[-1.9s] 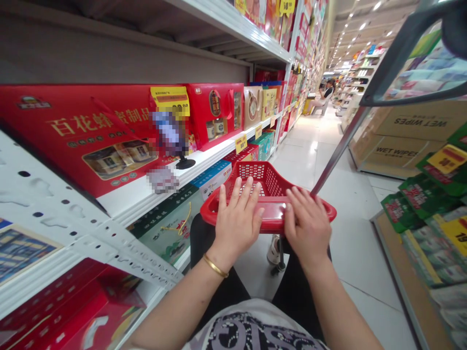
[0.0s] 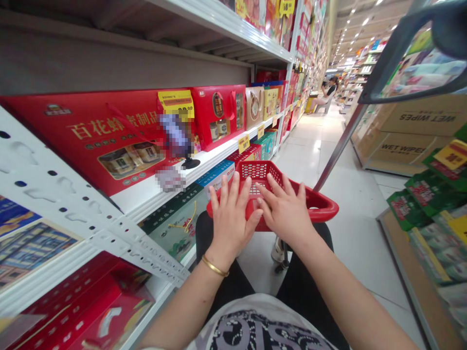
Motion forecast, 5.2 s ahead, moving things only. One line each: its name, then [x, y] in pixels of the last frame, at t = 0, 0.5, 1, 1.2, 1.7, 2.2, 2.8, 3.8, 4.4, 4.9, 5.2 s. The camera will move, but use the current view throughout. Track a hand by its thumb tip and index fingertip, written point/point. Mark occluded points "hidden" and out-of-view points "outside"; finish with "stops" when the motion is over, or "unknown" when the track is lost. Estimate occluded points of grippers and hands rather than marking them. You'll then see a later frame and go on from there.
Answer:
left hand: [259, 208]/[248, 180] [251, 205]/[245, 181] [255, 212]/[252, 190] [254, 213]/[252, 192] [254, 213]/[251, 192] [254, 213]/[252, 192] [252, 212]/[251, 192] [255, 212]/[252, 193] [262, 220]/[251, 193] [261, 216]/[251, 194] [263, 214]/[254, 196]
right hand: [262, 200]/[257, 185] [259, 212]/[251, 194] [272, 207]/[265, 192] [274, 207]/[268, 192] [272, 206]/[266, 194] [280, 207]/[276, 193] [264, 216]/[259, 204] [302, 203]/[299, 191] [267, 203]/[261, 192] [267, 205]/[261, 197] [308, 199]/[303, 193]

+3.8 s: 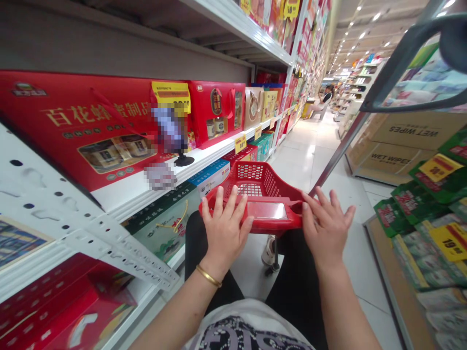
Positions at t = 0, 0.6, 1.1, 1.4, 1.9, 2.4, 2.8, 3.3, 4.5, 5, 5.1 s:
small red shopping cart: [257, 193] [257, 187] [258, 186] [259, 188] [266, 194] [277, 203] [270, 200] [265, 196] [274, 192] [276, 187] [277, 186]
left hand: [249, 215]/[247, 195] [256, 225]/[245, 195] [255, 220]/[246, 196] [257, 218]/[248, 199] [244, 210]/[242, 194] [256, 210]/[260, 188] [240, 214]/[241, 186] [255, 219]/[242, 186] [227, 198]/[232, 173] [258, 201]/[246, 176] [258, 202]/[246, 176]
right hand: [298, 208]/[295, 195] [261, 206]/[257, 195] [262, 208]/[256, 200] [303, 204]/[299, 197] [304, 215]/[303, 205] [284, 232]/[278, 215] [245, 241]/[240, 227] [295, 220]/[302, 208] [266, 211]/[265, 200] [249, 211]/[258, 200] [251, 208]/[256, 197]

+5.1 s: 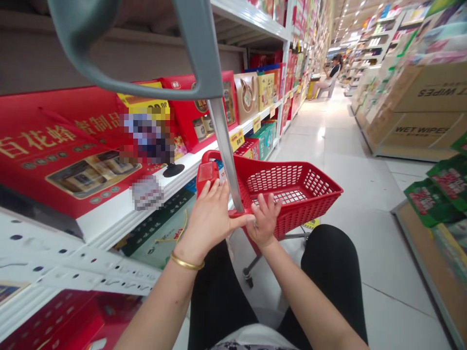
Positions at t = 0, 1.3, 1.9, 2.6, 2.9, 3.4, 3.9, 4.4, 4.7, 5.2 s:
left hand: [253, 216]/[238, 184] [259, 219]/[239, 181] [251, 222]/[232, 186] [279, 227]/[269, 188] [277, 228]/[272, 191] [277, 226]/[271, 190] [275, 224]/[266, 189] [278, 221]/[265, 187] [276, 222]/[266, 187] [285, 212]/[282, 181]
right hand: [250, 219]/[253, 208] [286, 213]/[296, 201] [278, 208]/[285, 196] [291, 200]/[287, 188] [284, 203]/[285, 189] [290, 204]/[291, 194] [281, 207]/[285, 192] [296, 201]/[298, 188] [279, 203]/[275, 192] [289, 200]/[285, 200]

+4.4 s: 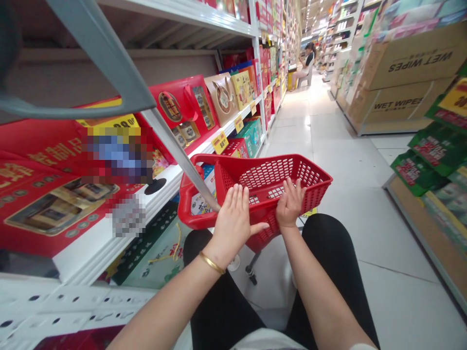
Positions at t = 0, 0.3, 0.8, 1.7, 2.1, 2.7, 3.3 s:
small red shopping cart: [263, 191] [261, 189] [267, 190] [265, 211] stops
left hand: [265, 220]/[246, 188] [263, 221]/[247, 188] [271, 210]/[263, 179] [254, 213]/[247, 189] [241, 204]/[239, 182] [251, 217]/[238, 187] [253, 218]/[232, 188]
right hand: [281, 196]/[280, 183] [265, 201]/[259, 191] [275, 196]/[272, 197] [269, 212]/[257, 194] [249, 215]/[246, 199] [257, 217]/[256, 202] [252, 212]/[246, 196]

